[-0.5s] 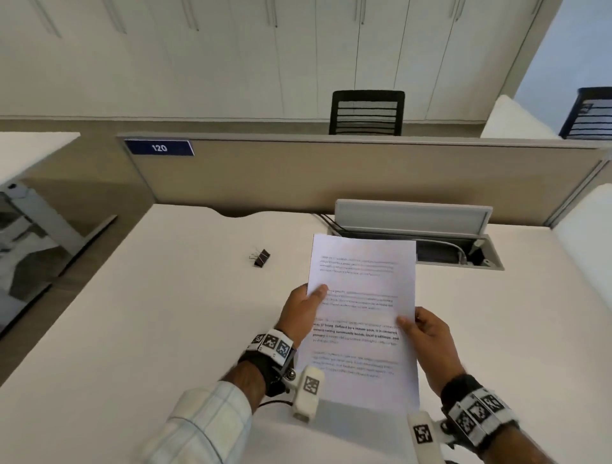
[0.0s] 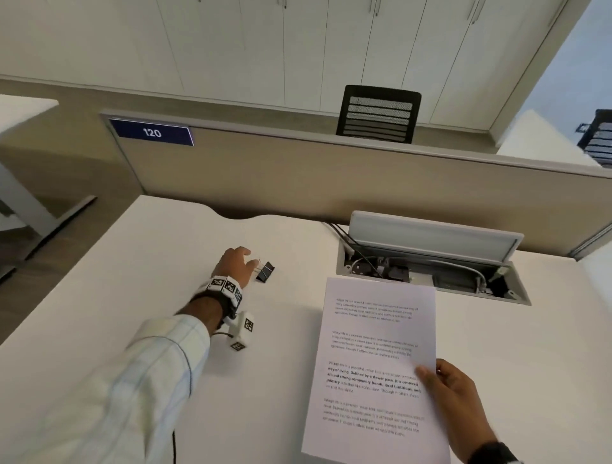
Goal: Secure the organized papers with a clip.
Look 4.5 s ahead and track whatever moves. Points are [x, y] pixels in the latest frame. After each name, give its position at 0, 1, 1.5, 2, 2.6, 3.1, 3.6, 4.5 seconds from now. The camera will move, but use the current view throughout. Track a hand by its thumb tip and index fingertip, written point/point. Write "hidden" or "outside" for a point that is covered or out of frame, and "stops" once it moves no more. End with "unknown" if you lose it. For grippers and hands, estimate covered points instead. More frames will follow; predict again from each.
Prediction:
stack of printed white papers: [376, 365] [372, 375] [372, 379] [365, 383] [367, 378] [365, 382] [362, 379] [357, 377]
black binder clip: [265, 272] [277, 302] [285, 304] [295, 300] stops
left hand: [255, 263]/[249, 258] [269, 278]/[273, 305] [274, 286]/[281, 288] [287, 278]/[295, 296] [287, 275]/[291, 302] [288, 273]/[288, 302] [288, 271]/[289, 299] [287, 273]/[283, 305]
right hand: [420, 372]/[415, 373] [417, 374]/[410, 370] [419, 373]/[416, 375] [411, 377]/[405, 371] [414, 369]/[408, 365] [410, 371]/[403, 366] [408, 372]/[400, 364] [401, 371]/[394, 365]

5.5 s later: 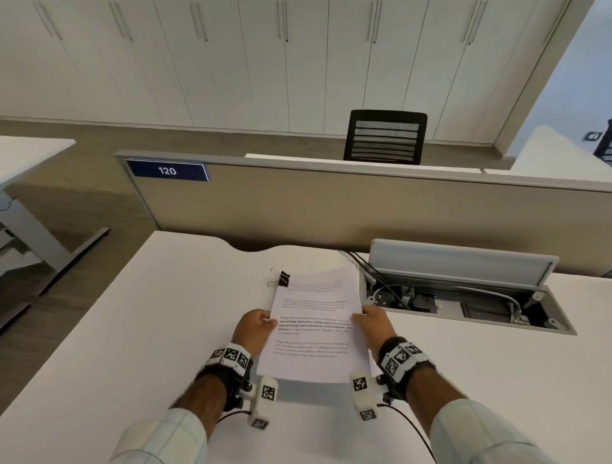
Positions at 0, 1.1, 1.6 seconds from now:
stack of printed white papers: [318, 323] [317, 309] [317, 309]
black binder clip: [283, 279] [289, 260] [288, 260]
left hand: [274, 322]/[277, 322] [274, 309]/[278, 312] [279, 309]/[269, 301]
right hand: [354, 320]/[345, 319] [357, 324]/[357, 313] [357, 325]/[359, 318]

